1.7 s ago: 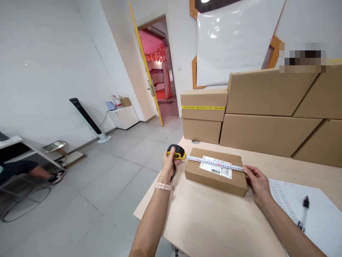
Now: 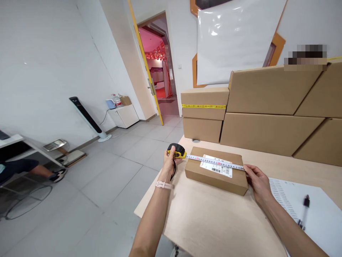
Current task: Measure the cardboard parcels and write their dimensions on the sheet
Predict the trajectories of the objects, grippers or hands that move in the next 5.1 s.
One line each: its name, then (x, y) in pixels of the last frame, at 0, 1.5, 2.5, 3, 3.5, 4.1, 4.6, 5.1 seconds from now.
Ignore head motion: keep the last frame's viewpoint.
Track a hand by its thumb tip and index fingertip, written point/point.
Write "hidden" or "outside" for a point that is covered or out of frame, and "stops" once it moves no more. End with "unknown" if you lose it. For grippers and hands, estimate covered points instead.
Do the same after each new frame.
yellow and black tape measure: (176, 151) (176, 152) (209, 240) (211, 218) (205, 220) (204, 236) (209, 239) (210, 240)
right hand: (243, 166)/(244, 167) (243, 166)/(244, 166) (245, 150)/(240, 148) (215, 145)/(215, 148) (217, 151)/(217, 153) stops

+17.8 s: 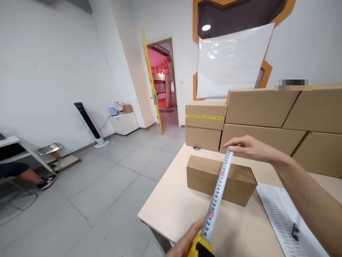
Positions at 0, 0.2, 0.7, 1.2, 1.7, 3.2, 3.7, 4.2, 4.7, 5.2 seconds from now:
yellow and black tape measure: (201, 248) (189, 236) (193, 223) (186, 210) (183, 206) stops
black capped pen: (297, 225) (297, 225) (297, 225) (302, 215) outside (339, 206) (335, 208) stops
right hand: (228, 149)/(224, 150) (273, 168)/(263, 162) (275, 221)/(270, 215) (294, 211)/(294, 210) (327, 211)/(329, 210) (295, 204)/(306, 215) (294, 208)/(309, 222) stops

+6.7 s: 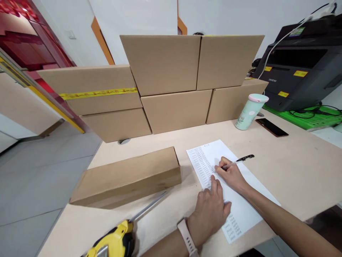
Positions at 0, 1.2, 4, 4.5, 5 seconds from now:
small cardboard parcel with white label: (129, 178) (129, 178) (147, 248) (141, 253) (141, 253)
black capped pen: (236, 161) (236, 161) (233, 176) stops
right hand: (215, 166)/(224, 170) (217, 166)/(225, 170) outside (187, 255)/(178, 231) (190, 198)/(186, 192)

